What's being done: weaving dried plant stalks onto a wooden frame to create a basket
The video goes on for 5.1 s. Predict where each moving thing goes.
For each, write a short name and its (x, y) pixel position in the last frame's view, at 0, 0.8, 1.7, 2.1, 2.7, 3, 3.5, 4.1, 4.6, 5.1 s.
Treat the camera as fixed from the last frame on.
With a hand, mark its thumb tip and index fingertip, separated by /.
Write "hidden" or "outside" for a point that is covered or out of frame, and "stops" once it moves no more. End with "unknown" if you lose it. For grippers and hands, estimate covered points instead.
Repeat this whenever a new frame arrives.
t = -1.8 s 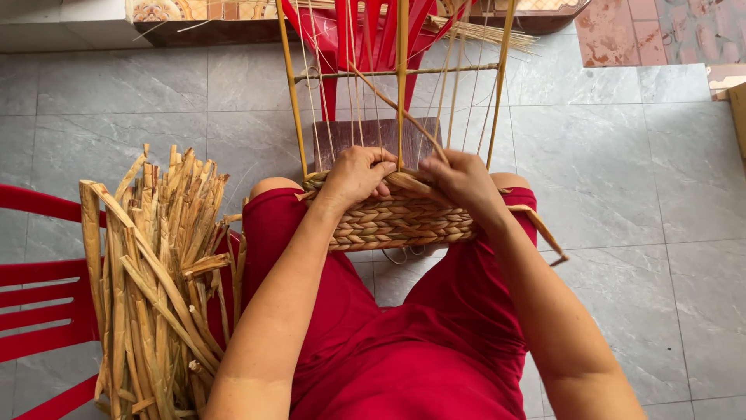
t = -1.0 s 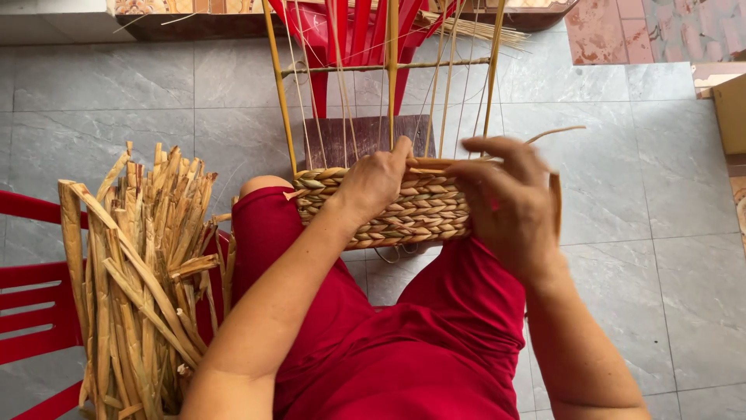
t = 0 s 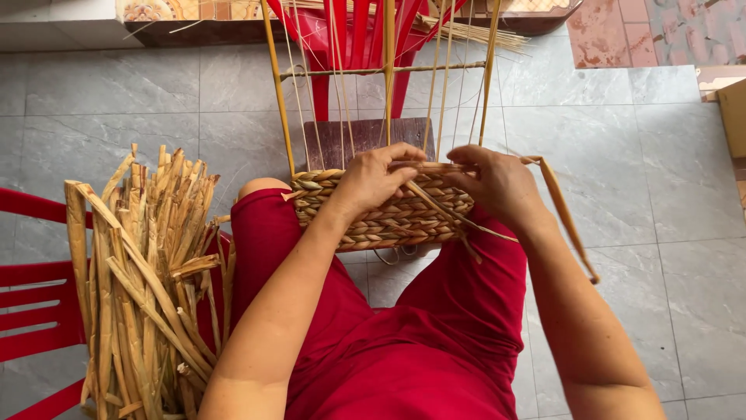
tapered dried plant stalk: (548, 177) (479, 172) (460, 205) (457, 207) (436, 193) (498, 131) (519, 106) (561, 175) (502, 184) (468, 179)
thin dried plant stalk: (449, 212) (410, 191) (449, 122) (518, 155) (498, 160) (478, 178) (444, 208) (463, 193) (477, 200) (561, 171)
left hand: (411, 169)/(417, 166) (406, 153)/(404, 145) (409, 156)/(407, 159) (424, 166)/(430, 159) (420, 149)/(419, 146) (435, 168)/(427, 167) (422, 154)/(422, 158) (436, 150)/(437, 158) (442, 163)/(432, 144) (452, 178)/(451, 176)
right hand: (447, 174)/(454, 155) (422, 202)/(428, 196) (453, 140)/(444, 147) (441, 172)/(451, 160) (447, 198)/(453, 192) (451, 164)/(448, 158) (496, 132)/(482, 136) (472, 178)/(485, 186) (516, 162)/(516, 157) (470, 173)/(471, 171)

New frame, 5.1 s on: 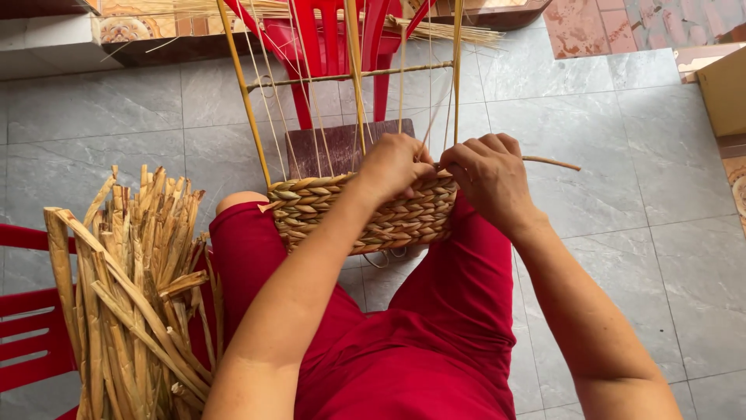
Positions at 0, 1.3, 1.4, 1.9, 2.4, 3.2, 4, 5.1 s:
tapered dried plant stalk: (448, 175) (449, 177) (462, 175) (548, 174) (512, 147) (550, 138) (478, 160) (457, 178)
thin dried plant stalk: (536, 160) (521, 158) (497, 148) (477, 170) (460, 189) (466, 189) (523, 209) (450, 115)
left hand: (432, 175)/(432, 173) (420, 158)/(414, 144) (426, 162)/(421, 149) (445, 170)/(436, 169) (427, 156)/(426, 155) (434, 147)/(436, 154) (433, 146)/(428, 141) (443, 156)/(440, 156)
right hand: (447, 169)/(447, 167) (457, 170)/(458, 165) (459, 174)/(462, 167) (458, 161)/(456, 155) (482, 123)/(473, 128) (468, 168)/(479, 171) (446, 187)/(456, 179) (452, 153)/(445, 133)

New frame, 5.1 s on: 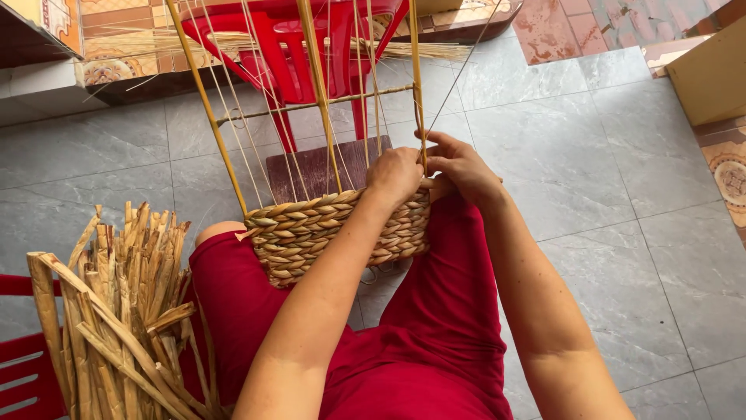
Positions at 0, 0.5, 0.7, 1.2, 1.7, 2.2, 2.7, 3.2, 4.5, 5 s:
tapered dried plant stalk: (434, 183) (437, 181) (434, 184) (424, 179) (413, 172) (400, 127) (389, 197) (372, 248) (347, 271) (348, 297)
thin dried plant stalk: (420, 123) (475, 154) (465, 165) (407, 138) (399, 142) (395, 145) (402, 152) (373, 146) hidden hidden
long thick dried plant stalk: (112, 317) (112, 317) (112, 317) (112, 317) (112, 317) (112, 317) (112, 317) (112, 317) (112, 317) (104, 347)
left hand: (417, 163)/(415, 163) (416, 164)/(407, 158) (430, 172)/(427, 162) (422, 160)/(426, 159) (406, 169)/(418, 153) (400, 153)/(398, 146) (370, 229)/(374, 227) (342, 268)/(356, 253) (385, 218)/(373, 193) (80, 270)/(78, 272)
right hand: (425, 159)/(417, 141) (448, 163)/(452, 158) (441, 169)/(441, 164) (432, 184)/(430, 175) (422, 163)/(426, 157) (418, 173)/(414, 146) (426, 175)/(431, 147) (408, 164)/(405, 160) (402, 172)/(407, 158) (394, 179)/(397, 156)

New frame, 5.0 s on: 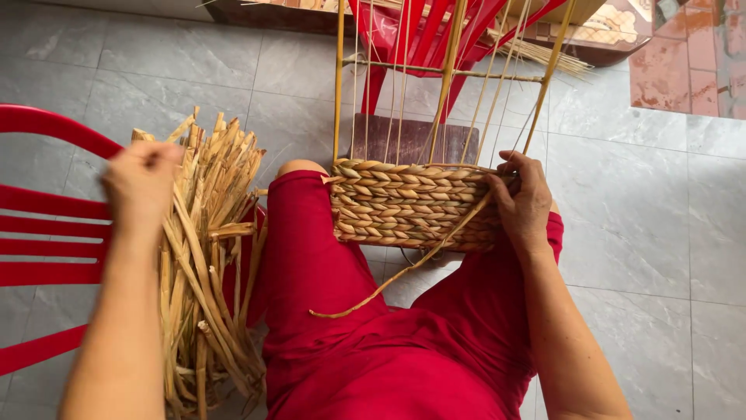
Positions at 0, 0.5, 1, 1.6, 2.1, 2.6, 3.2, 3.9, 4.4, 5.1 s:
tapered dried plant stalk: (403, 271) (408, 265) (421, 258) (546, 289) (529, 280) (519, 276) (500, 275) (510, 279) (522, 282) (518, 278)
long thick dried plant stalk: (186, 228) (218, 143) (561, 129) (371, 37) (368, 105) (361, 162) (354, 164) (368, 170) (371, 171) (360, 187)
left hand: (187, 153)/(183, 154) (183, 32)/(191, 35) (544, 10)/(564, 9) outside (495, 159)/(492, 155) (507, 142)/(502, 145) (503, 161)/(490, 156) (499, 164)/(506, 152) (506, 174)/(499, 171) (482, 165)/(480, 165)
right hand: (492, 175)/(506, 154) (496, 175)/(513, 150) (498, 175)/(530, 138) (512, 165)/(499, 169) (535, 161)/(526, 146) (520, 166)/(515, 160) (520, 151)/(509, 141) (561, 192)/(560, 183) (530, 174)/(524, 169) (502, 166)/(505, 153)

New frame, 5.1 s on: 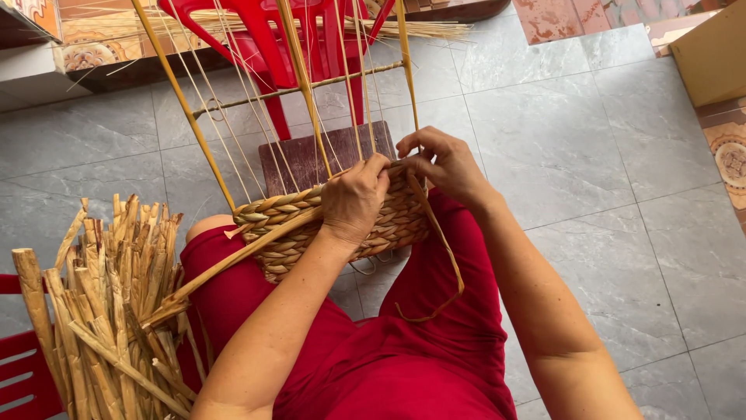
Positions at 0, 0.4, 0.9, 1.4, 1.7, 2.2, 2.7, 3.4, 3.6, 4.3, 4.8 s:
tapered dried plant stalk: (456, 264) (454, 264) (367, 167) (335, 105) (334, 116) (335, 177) (269, 160) (268, 155) (265, 186) (231, 230) (359, 208)
long thick dried plant stalk: (268, 238) (271, 236) (220, 261) (272, 235) (255, 283) (311, 241) (317, 243) (264, 235) (246, 221) (387, 76) (249, 212)
left hand: (385, 169)/(383, 169) (425, 188)/(390, 161) (350, 173)/(367, 167) (389, 145)/(390, 139) (375, 109)/(390, 101) (324, 178)/(305, 152) (150, 118)/(130, 116) (378, 168)/(379, 167) (364, 173)/(364, 168) (379, 138)/(381, 147) (354, 174)/(348, 163)
right hand: (403, 163)/(401, 150) (408, 144)/(404, 140) (392, 169)/(385, 151) (401, 151)/(400, 148) (392, 154)/(389, 147) (391, 152)/(396, 151) (401, 139)/(405, 141) (400, 142)/(400, 142) (407, 141)/(398, 132) (394, 151)/(392, 146) (382, 164)/(376, 155)

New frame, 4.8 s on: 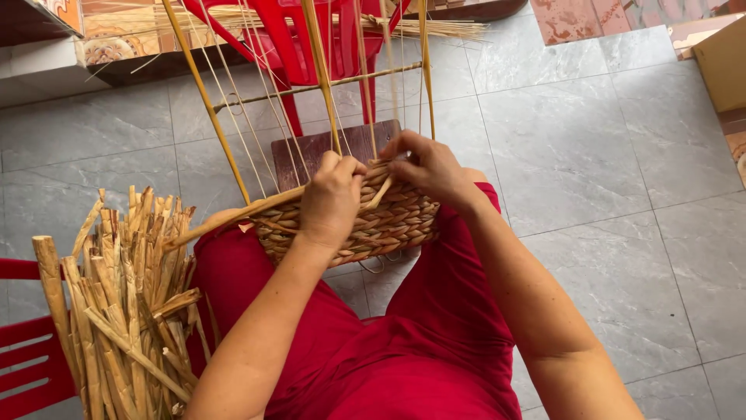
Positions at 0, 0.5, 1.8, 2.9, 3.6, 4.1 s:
tapered dried plant stalk: (371, 205) (358, 175) (371, 103) (326, 193) (298, 197) (354, 181)
long thick dried plant stalk: (262, 205) (251, 207) (255, 287) (312, 266) (307, 268) (313, 261)
left hand: (367, 171)/(362, 160) (362, 191)/(361, 171) (367, 184)/(352, 145) (382, 57)/outside (387, 33)/(382, 39) (388, 95)/(387, 90)
right hand: (395, 162)/(390, 153) (393, 158)/(385, 145) (375, 170)/(372, 162) (376, 159)/(380, 154) (372, 153)/(375, 149) (375, 155)/(376, 149)

